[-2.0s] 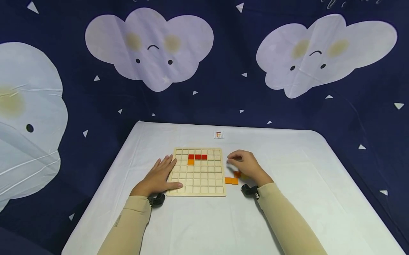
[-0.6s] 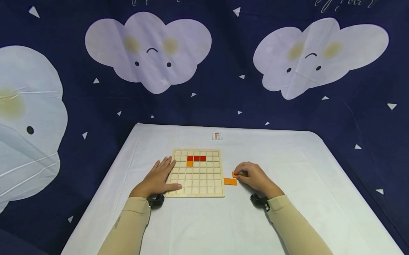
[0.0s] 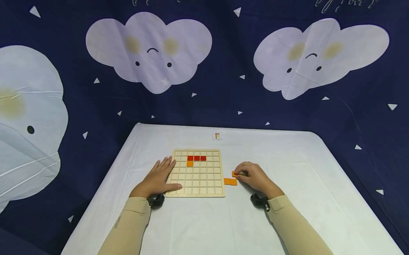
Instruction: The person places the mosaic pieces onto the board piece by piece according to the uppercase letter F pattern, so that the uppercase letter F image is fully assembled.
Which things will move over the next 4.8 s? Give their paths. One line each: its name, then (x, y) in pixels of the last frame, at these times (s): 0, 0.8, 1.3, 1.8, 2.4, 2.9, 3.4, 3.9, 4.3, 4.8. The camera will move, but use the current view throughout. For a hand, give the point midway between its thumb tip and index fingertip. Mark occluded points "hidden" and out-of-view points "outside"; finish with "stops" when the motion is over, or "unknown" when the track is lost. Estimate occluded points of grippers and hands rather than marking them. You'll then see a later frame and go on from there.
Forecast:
orange square tile: (235, 174) (233, 169) (229, 165) (223, 162) (213, 161) (208, 161) (202, 163) (195, 165) (192, 169) (189, 169)
right hand: (235, 176) (234, 171) (230, 167) (224, 163) (215, 162) (209, 163) (203, 164) (196, 167) (192, 169) (189, 171)

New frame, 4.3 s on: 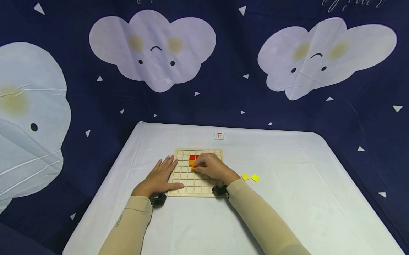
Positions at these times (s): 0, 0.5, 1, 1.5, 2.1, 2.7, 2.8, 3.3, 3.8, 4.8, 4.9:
right hand: (194, 169) (191, 170) (191, 171) (194, 169) (210, 169) (195, 175) (195, 175) (217, 166) (235, 174) (236, 181) (235, 181)

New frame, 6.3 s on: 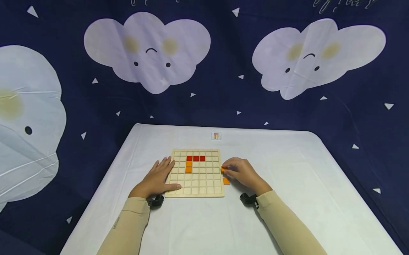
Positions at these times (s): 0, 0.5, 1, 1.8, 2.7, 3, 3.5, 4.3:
orange square tile: (223, 171) (207, 171) (195, 173) (187, 176) stops
right hand: (223, 171) (208, 171) (195, 175) (186, 178) (190, 178) (206, 173) (230, 174) (229, 184)

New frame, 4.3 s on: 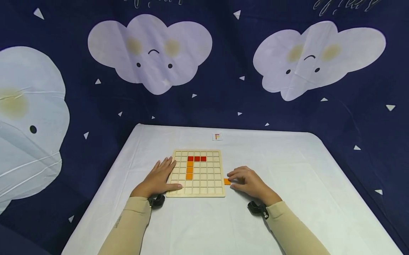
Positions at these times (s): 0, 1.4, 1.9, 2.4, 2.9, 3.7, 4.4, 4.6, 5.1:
orange square tile: (228, 182) (227, 177) (222, 174) (210, 171) (197, 176) (188, 183) stops
right hand: (230, 184) (229, 179) (224, 176) (212, 173) (198, 176) (189, 185) (189, 186) (190, 185) (210, 175)

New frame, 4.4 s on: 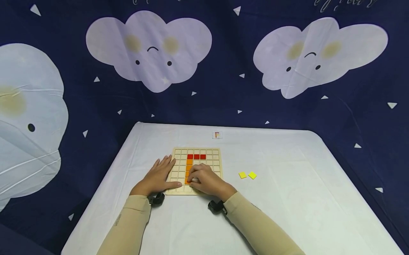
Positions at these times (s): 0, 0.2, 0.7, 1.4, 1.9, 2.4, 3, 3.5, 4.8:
yellow square tile: (242, 175) (242, 175) (242, 175) (242, 175) (242, 175) (242, 175) (240, 172) (232, 170) (200, 170)
right hand: (188, 184) (190, 183) (210, 173) (237, 169) (244, 178) (245, 178) (243, 175) (234, 173) (201, 171)

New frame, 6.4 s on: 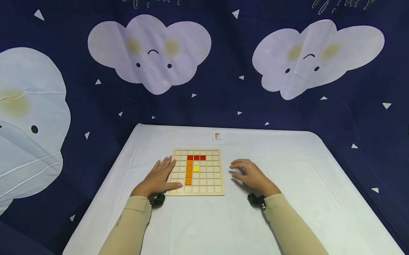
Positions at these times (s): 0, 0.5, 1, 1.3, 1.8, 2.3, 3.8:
yellow square tile: (252, 176) (252, 176) (252, 177) (252, 176) (248, 173) (240, 169) (203, 169)
right hand: (231, 173) (249, 179) (253, 178) (253, 177) (250, 175) (241, 170) (204, 170)

